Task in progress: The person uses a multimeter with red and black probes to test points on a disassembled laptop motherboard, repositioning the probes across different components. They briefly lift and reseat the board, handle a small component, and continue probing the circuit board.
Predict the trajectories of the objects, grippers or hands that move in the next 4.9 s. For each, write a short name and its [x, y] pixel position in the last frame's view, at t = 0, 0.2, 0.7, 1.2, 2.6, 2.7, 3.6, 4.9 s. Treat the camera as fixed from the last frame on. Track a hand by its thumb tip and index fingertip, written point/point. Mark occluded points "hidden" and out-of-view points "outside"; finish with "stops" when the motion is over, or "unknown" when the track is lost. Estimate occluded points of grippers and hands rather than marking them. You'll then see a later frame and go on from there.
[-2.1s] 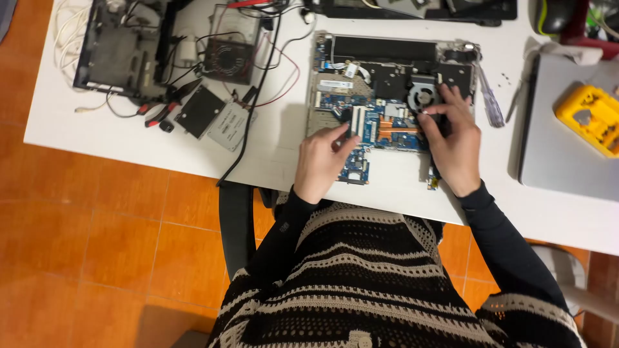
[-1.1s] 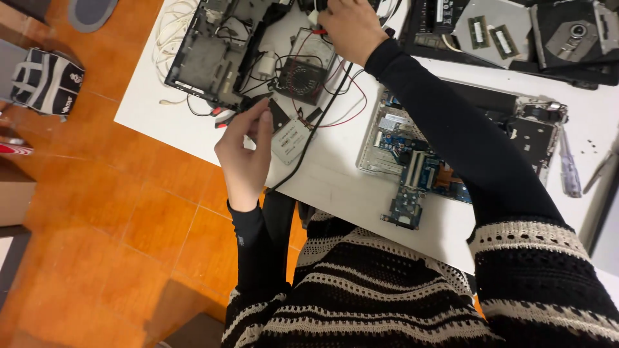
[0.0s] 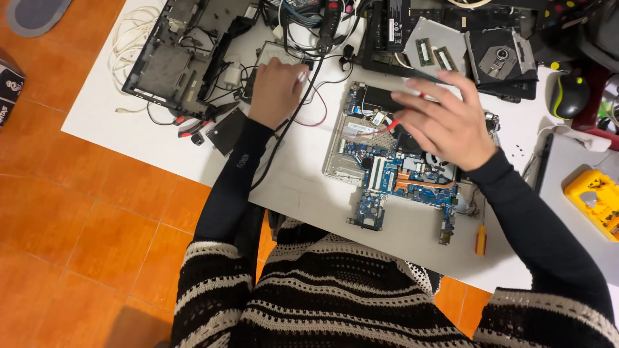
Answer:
red multimeter probe: [398, 121] [410, 131] [418, 140] [426, 143] [442, 138] [456, 129] [569, 129] [513, 154]
black multimeter probe: hidden hidden hidden hidden outside outside [337, 96] [434, 119]
left hand: [299, 82]/[305, 69] [276, 65]/[274, 40] [258, 64]/[251, 40] [262, 45]/[275, 32] outside outside [316, 92]/[320, 84] [436, 118]/[434, 112]
right hand: [398, 121]/[403, 115] [414, 132]/[414, 126] [422, 143]/[424, 135] [426, 148]/[427, 139] [436, 147]/[439, 140] [437, 145]/[444, 140] [561, 149]/[564, 147] [533, 154]/[513, 154]

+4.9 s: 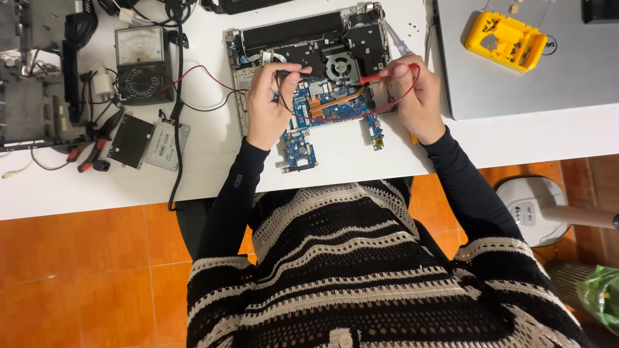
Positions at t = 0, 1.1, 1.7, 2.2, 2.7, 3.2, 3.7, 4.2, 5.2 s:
red multimeter probe: [385, 74] [355, 86] stops
black multimeter probe: [298, 75] [300, 82] [304, 83] [299, 81] [301, 86] [305, 85] stops
left hand: [297, 75]/[295, 69] [303, 83]/[302, 78] [304, 85]/[306, 80] [302, 86]/[305, 80] [296, 86]/[305, 81] [297, 85]/[308, 81] [301, 85]/[311, 82] [294, 86]/[307, 82] [298, 90]/[309, 86]
right hand: [401, 67]/[389, 73] [360, 79]/[354, 83] [361, 81]/[354, 86] [360, 77]/[352, 79] [362, 77]/[353, 79] [361, 74]/[354, 76] [361, 74]/[355, 75] [360, 74]/[354, 74] [361, 78]/[354, 80]

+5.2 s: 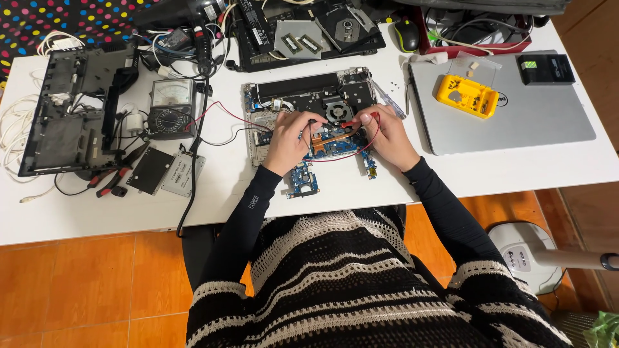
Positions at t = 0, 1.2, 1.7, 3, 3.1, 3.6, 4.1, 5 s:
red multimeter probe: [359, 120] [358, 123] [358, 125] [338, 95] [339, 93] [354, 89] [350, 114] [360, 100]
black multimeter probe: [319, 122] [319, 125] [319, 126] [260, 116] [260, 114] [258, 117] [255, 97] [253, 104]
left hand: [311, 125]/[321, 121] [311, 126]/[321, 123] [310, 127]/[320, 123] [258, 112]/[257, 111] [259, 111]/[257, 109] [256, 118]/[258, 119] [254, 93]/[256, 93] [253, 101]/[253, 100]
right hand: [362, 115]/[356, 120] [360, 118]/[357, 122] [360, 122]/[357, 125] [349, 94]/[340, 93] [352, 91]/[343, 91] [366, 85]/[357, 89] [361, 119]/[354, 119] [369, 101]/[363, 102]

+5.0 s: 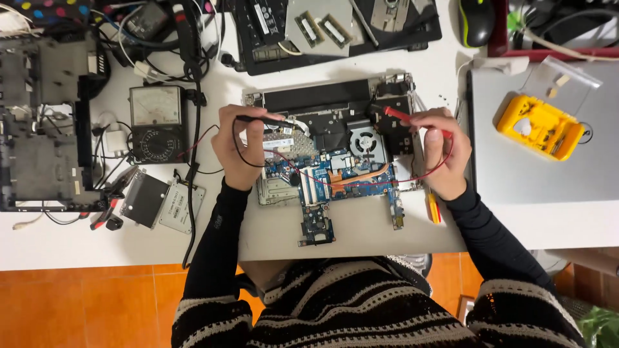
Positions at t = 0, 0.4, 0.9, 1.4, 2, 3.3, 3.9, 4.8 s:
red multimeter probe: [414, 121] [413, 123] [408, 126] [403, 125] [400, 134] [395, 142] [394, 156] [389, 153]
black multimeter probe: [263, 121] [266, 120] [263, 120] [263, 119] [261, 119] [278, 135] [290, 142] [302, 145]
left hand: [263, 118]/[263, 112] [261, 117]/[261, 112] [260, 121]/[258, 112] [257, 119]/[260, 113] [255, 117]/[256, 111] [279, 129]/[279, 124] [296, 142]/[294, 138] [309, 146]/[305, 140]
right hand: [429, 129]/[418, 121] [425, 129]/[414, 122] [417, 134]/[411, 128] [412, 134]/[406, 127] [411, 144]/[406, 138] [408, 159]/[394, 139] [417, 158]/[404, 155] [404, 141]/[397, 154]

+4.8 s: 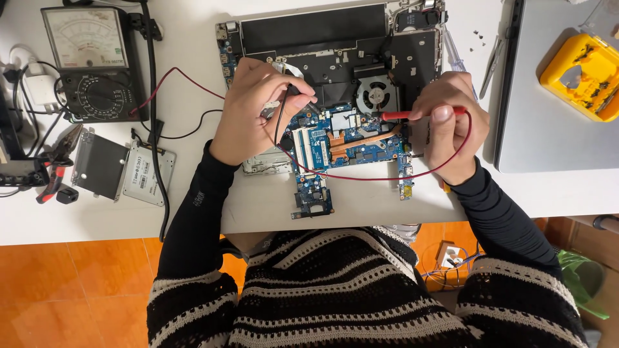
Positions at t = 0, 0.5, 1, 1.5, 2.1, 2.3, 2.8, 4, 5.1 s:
red multimeter probe: [416, 114] [403, 116] [399, 116] [396, 119] [398, 126] [396, 126] [394, 127] [396, 120] [408, 111]
black multimeter probe: [303, 98] [310, 102] [333, 114] [333, 117] [293, 87] [241, 61] [240, 64] [326, 113] [331, 114]
left hand: [311, 99]/[307, 92] [316, 104]/[316, 98] [339, 124]/[342, 111] [339, 125]/[342, 111] [288, 88]/[293, 82] [236, 61]/[239, 49] [232, 55]/[241, 44] [330, 123]/[331, 110] [338, 124]/[339, 112]
right hand: [441, 103]/[424, 114] [406, 108]/[400, 116] [403, 111]/[397, 117] [399, 111]/[395, 120] [400, 119]/[396, 127] [397, 118]/[397, 126] [397, 119]/[396, 126] [401, 114]/[396, 121] [419, 108]/[405, 113]

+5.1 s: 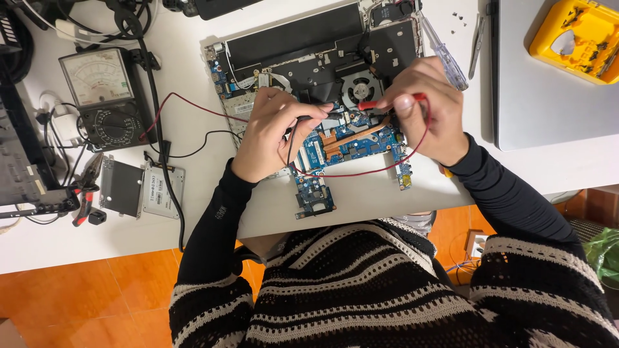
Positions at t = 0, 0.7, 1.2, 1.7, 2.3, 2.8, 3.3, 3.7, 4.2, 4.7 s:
red multimeter probe: [388, 102] [357, 119] [348, 122] [350, 122] [351, 121] [350, 122] [372, 114] [394, 107] [381, 112] [377, 111]
black multimeter probe: [315, 114] [291, 110] [289, 111] [279, 109] [246, 105] [245, 108] [275, 109] [304, 109] [312, 112] [314, 113]
left hand: [324, 123]/[321, 111] [289, 109]/[293, 107] [290, 111]/[292, 107] [281, 107]/[281, 104] [247, 100]/[247, 97] [250, 104]/[250, 96] [276, 108]/[276, 102] [300, 106]/[301, 101] [313, 115]/[315, 107] [318, 118]/[317, 107]
right hand: [396, 97]/[387, 104] [362, 133]/[355, 120] [351, 137]/[346, 123] [354, 135]/[348, 122] [356, 132]/[350, 120] [354, 134]/[349, 121] [383, 120]/[376, 116] [405, 90]/[395, 108] [379, 110]/[379, 113] [374, 111]/[376, 112]

